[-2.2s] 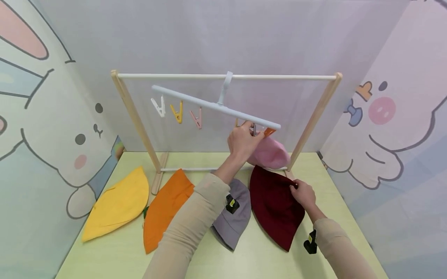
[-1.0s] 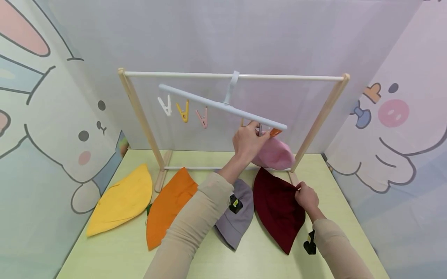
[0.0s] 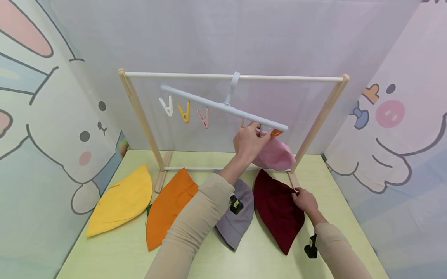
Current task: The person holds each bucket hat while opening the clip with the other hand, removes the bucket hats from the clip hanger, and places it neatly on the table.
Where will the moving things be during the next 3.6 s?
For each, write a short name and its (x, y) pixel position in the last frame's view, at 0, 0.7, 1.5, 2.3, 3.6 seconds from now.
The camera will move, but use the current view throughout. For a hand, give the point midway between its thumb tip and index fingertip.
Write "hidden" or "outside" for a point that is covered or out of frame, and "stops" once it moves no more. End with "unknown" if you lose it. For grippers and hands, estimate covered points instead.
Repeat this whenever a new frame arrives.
right hand: (297, 193) (300, 184) (294, 173) (289, 164) (296, 163)

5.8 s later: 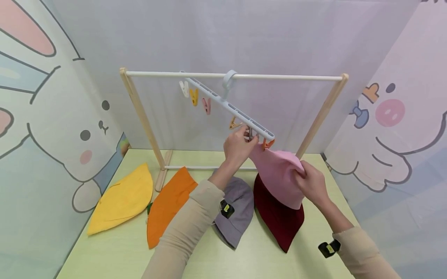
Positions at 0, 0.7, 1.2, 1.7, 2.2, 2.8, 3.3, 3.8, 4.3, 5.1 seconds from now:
pink bucket hat: (280, 175) (281, 177) (282, 179) (282, 184) (280, 189) (278, 192) stops
left hand: (255, 134) (254, 133) (263, 142) (269, 145) (270, 147) (270, 146) (270, 144) (269, 145) stops
right hand: (299, 173) (302, 178) (301, 181) (300, 183) (298, 187) (293, 191) (289, 192) (290, 193) (291, 192) (295, 192)

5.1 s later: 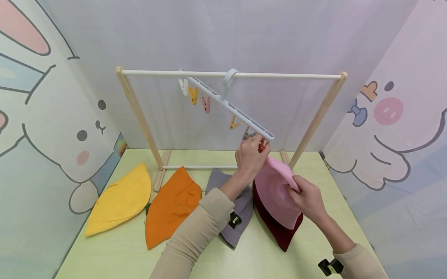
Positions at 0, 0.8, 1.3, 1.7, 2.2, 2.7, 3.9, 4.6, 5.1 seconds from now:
pink bucket hat: (277, 191) (277, 190) (286, 200) (289, 199) (294, 198) (303, 196) (317, 200) (324, 204) (327, 207)
left hand: (266, 144) (265, 143) (262, 144) (263, 144) (264, 144) (268, 145) (275, 145) stops
right hand: (296, 191) (297, 189) (298, 189) (301, 188) (308, 186) (318, 184) (336, 185) (342, 189) (342, 193)

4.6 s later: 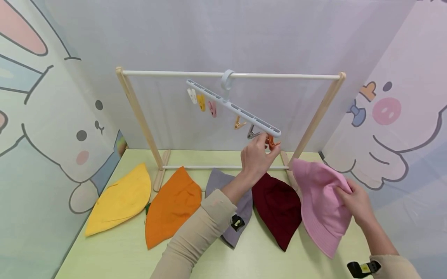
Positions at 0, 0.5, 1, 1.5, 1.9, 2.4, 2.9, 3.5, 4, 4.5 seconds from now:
pink bucket hat: (323, 203) (326, 206) (328, 207) stops
left hand: (276, 144) (277, 144) (277, 144) (278, 145) (278, 144) (278, 143) (279, 141) (280, 136) (271, 138) (257, 144)
right hand: (341, 189) (341, 192) (342, 192) (349, 195) (354, 196) (361, 198) (362, 199) (357, 203) (348, 201) (337, 194)

